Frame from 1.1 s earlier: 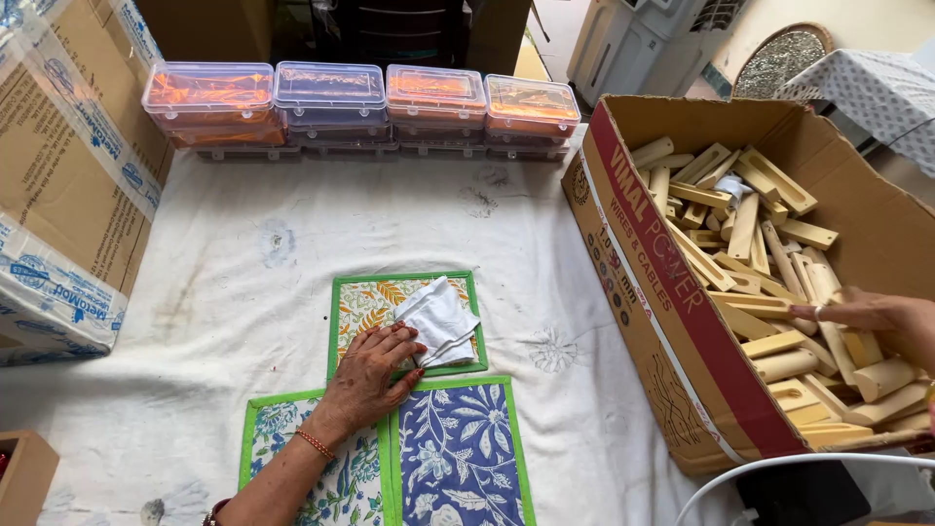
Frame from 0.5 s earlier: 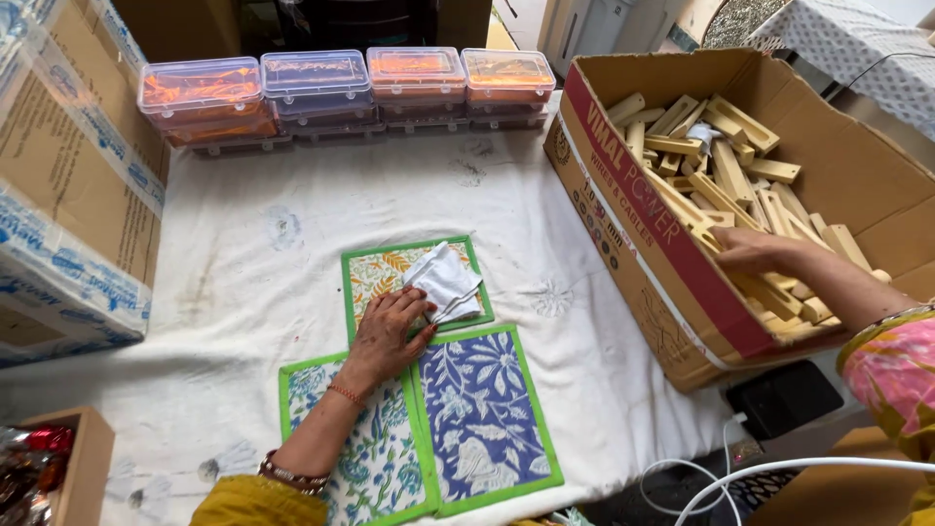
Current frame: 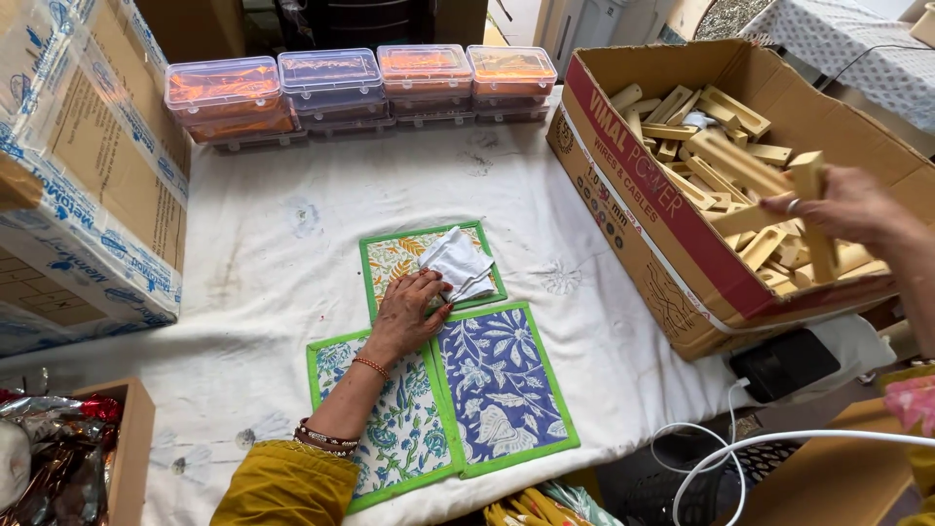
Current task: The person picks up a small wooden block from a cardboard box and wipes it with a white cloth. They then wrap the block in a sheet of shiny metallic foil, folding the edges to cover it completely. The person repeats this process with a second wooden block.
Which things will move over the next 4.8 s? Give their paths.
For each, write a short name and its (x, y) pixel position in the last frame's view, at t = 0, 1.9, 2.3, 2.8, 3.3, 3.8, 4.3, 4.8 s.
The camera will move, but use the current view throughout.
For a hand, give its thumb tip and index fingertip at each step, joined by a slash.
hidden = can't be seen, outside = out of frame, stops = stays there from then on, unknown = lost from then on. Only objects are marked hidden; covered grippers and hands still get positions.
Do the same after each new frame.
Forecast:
slotted wooden block: (748, 219) (835, 190) (563, 261) (477, 286) stops
slotted wooden block: (814, 216) (857, 206) (559, 287) (464, 336) (464, 336) (554, 314) (517, 251) (449, 290)
left hand: (448, 308)/(448, 287) (451, 303)/(451, 283) (451, 299)/(446, 269) (445, 284)/(445, 269) (448, 284)/(445, 267) (446, 285)/(444, 269) (447, 282)/(440, 255) (448, 283)/(434, 256)
right hand: (765, 207)/(783, 194) (790, 239)/(791, 245) (586, 304)/(598, 260) (627, 284)/(618, 269) (621, 500)/(594, 445) (551, 353)/(567, 316) (560, 277)/(556, 260) (476, 300)/(468, 269)

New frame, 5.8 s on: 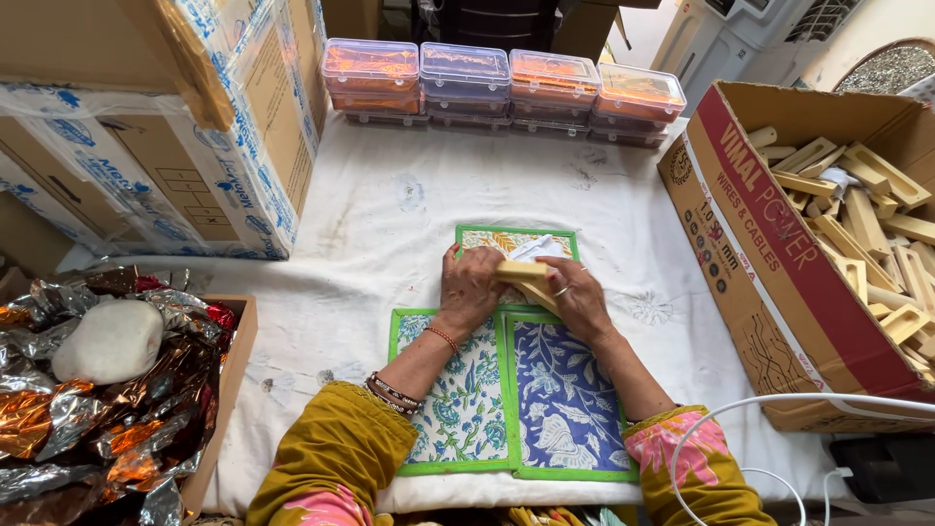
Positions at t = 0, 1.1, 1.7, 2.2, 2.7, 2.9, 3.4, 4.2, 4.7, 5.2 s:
white cloth: (538, 250) (532, 266) (580, 240) (535, 258) (566, 231) (533, 247) (518, 253) (516, 253) (588, 239) (561, 244)
slotted wooden block: (539, 295) (507, 234) (500, 261) (506, 272) (524, 265) (517, 280) (516, 285) (527, 289) (547, 277) (547, 276)
slotted wooden block: (522, 270) (479, 247) (504, 244) (506, 260) (521, 257) (514, 263) (536, 272) (551, 264) (545, 263) (538, 267)
left hand: (512, 280)/(504, 260) (475, 260)/(467, 233) (497, 267)/(484, 251) (507, 285)/(484, 254) (518, 290)/(508, 254) (518, 295)/(504, 254) (519, 295)/(509, 267) (527, 290)/(515, 277) (525, 284)/(515, 269) (530, 290)/(518, 266)
right hand: (546, 277)/(538, 263) (535, 279)/(548, 250) (575, 257)/(579, 243) (550, 277)/(539, 257) (572, 260)/(569, 238) (556, 270)/(549, 246) (540, 280)/(535, 258) (546, 272)/(537, 256) (602, 253)/(593, 239) (583, 268)/(565, 248)

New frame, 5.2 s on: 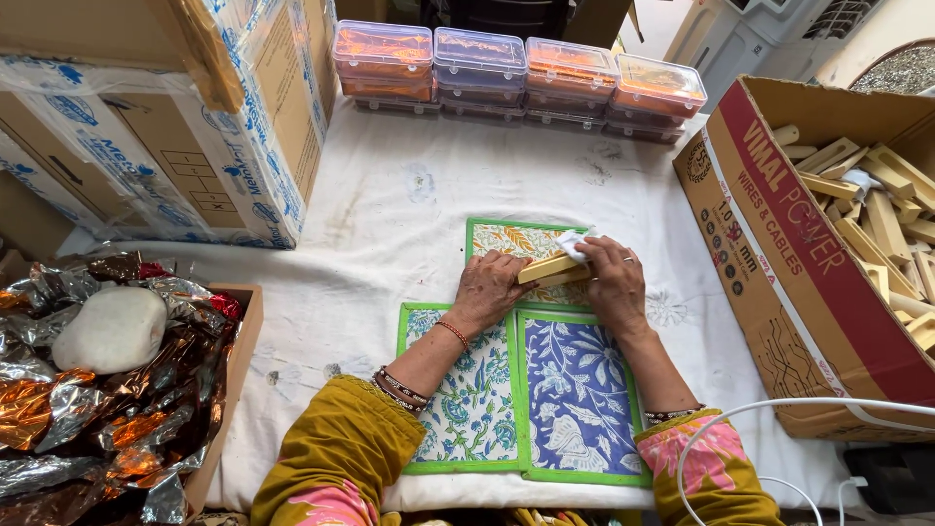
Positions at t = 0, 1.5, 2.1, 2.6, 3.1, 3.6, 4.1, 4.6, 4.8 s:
white cloth: (574, 244) (596, 250) (555, 253) (543, 257) (591, 243) (579, 238) (582, 241) (557, 246) (588, 243)
slotted wooden block: (558, 276) (558, 273) (537, 279) (561, 270) (551, 268) (546, 273) (548, 273) (541, 274) (550, 265)
slotted wooden block: (549, 266) (517, 234) stops
left hand: (539, 289)/(527, 265) (524, 275)/(505, 252) (539, 298)/(522, 278) (527, 272)/(521, 272) (524, 264)/(511, 263) (536, 298)/(520, 273) (537, 295)/(522, 277) (528, 271)/(520, 272) (540, 281)/(522, 273)
right hand: (594, 268)/(576, 247) (617, 269)/(606, 247) (568, 275)/(558, 262) (557, 277)/(548, 262) (607, 265)/(601, 247) (583, 263)/(580, 246) (589, 267)/(586, 256) (564, 273)/(556, 260) (601, 262)/(594, 248)

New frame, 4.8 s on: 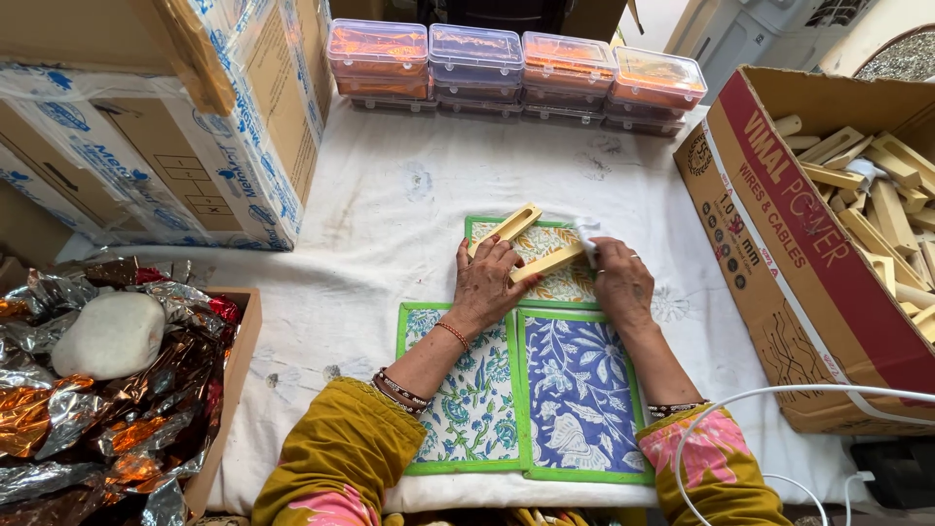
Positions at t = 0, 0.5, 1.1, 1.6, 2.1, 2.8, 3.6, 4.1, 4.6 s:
white cloth: (586, 238) (537, 257) (584, 244) (590, 240) (546, 249) (532, 250) (546, 246) (540, 246) (607, 231)
slotted wooden block: (548, 262) (534, 286) (552, 267) (555, 263) (538, 276) (561, 249) (541, 265) (552, 256) (548, 262)
right hand: (599, 258)/(592, 244) (552, 278)/(545, 266) (596, 256)/(592, 244) (604, 259)/(599, 247) (560, 275)/(550, 264) (556, 273)/(545, 259) (560, 276)/(551, 263) (559, 268)/(558, 251) (619, 250)/(618, 238)

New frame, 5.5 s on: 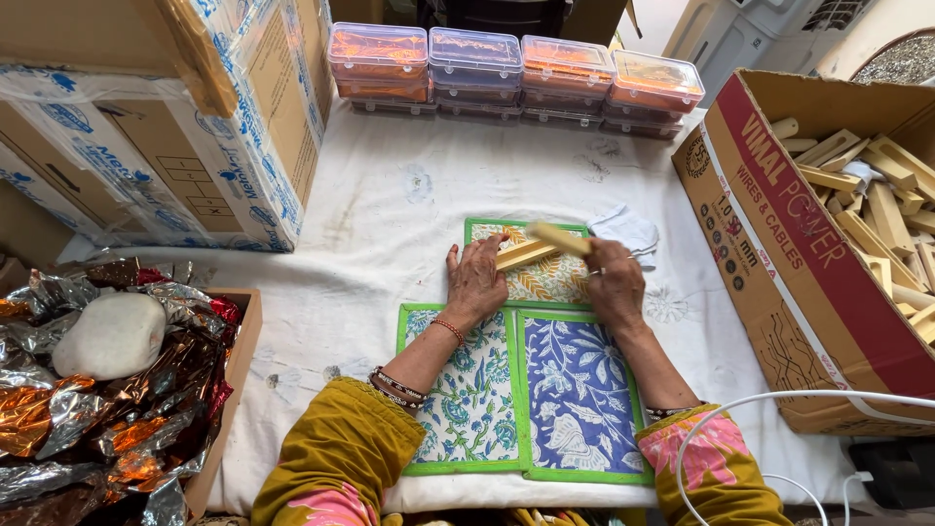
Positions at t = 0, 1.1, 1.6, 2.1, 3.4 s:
slotted wooden block: (562, 240) (536, 266) (541, 260) (548, 265) (526, 267)
slotted wooden block: (523, 254) (536, 282) (541, 273) (548, 275) (525, 276)
left hand: (499, 278)/(506, 233) (535, 282)/(522, 259) (531, 284)/(537, 250) (526, 288)/(532, 253) (513, 284)/(517, 253)
right hand: (588, 257)/(588, 246) (560, 270)/(559, 255) (547, 287)/(552, 252) (555, 275)/(556, 249) (549, 284)/(547, 255)

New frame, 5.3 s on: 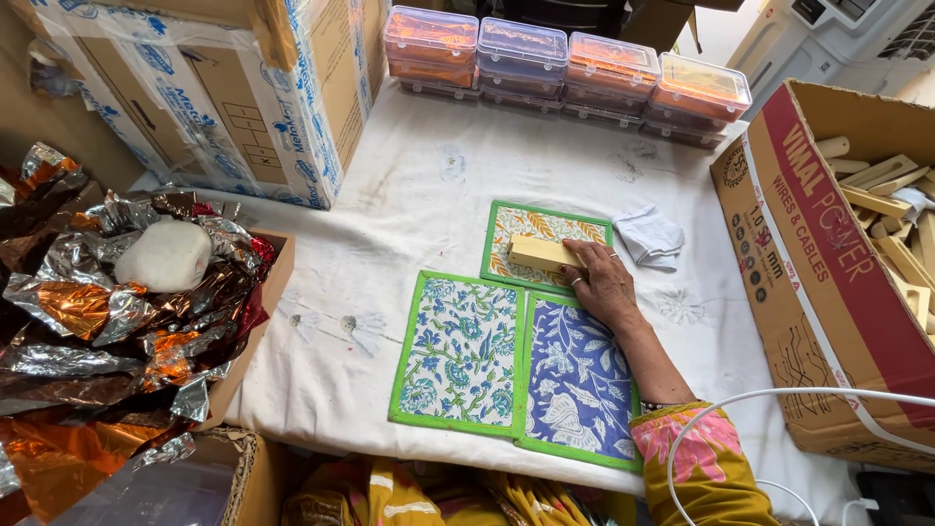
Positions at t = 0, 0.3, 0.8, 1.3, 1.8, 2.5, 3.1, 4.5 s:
slotted wooden block: (544, 250) (544, 250) (544, 250) (544, 250) (544, 250) (577, 259) (585, 233) (617, 241)
slotted wooden block: (541, 260) (541, 260) (541, 260) (541, 260) (541, 260) (576, 270) (577, 242) (608, 252)
shiny metallic foil sheet: (73, 456) hidden hidden hidden (425, 269) (487, 254) (485, 253) (516, 220)
right hand: (564, 270)/(566, 242) (564, 271)/(566, 242) (564, 270)/(566, 241) (563, 270)/(566, 241) (564, 270)/(567, 242) (580, 276)/(574, 242) (593, 260)/(607, 235) (576, 275)/(561, 249)

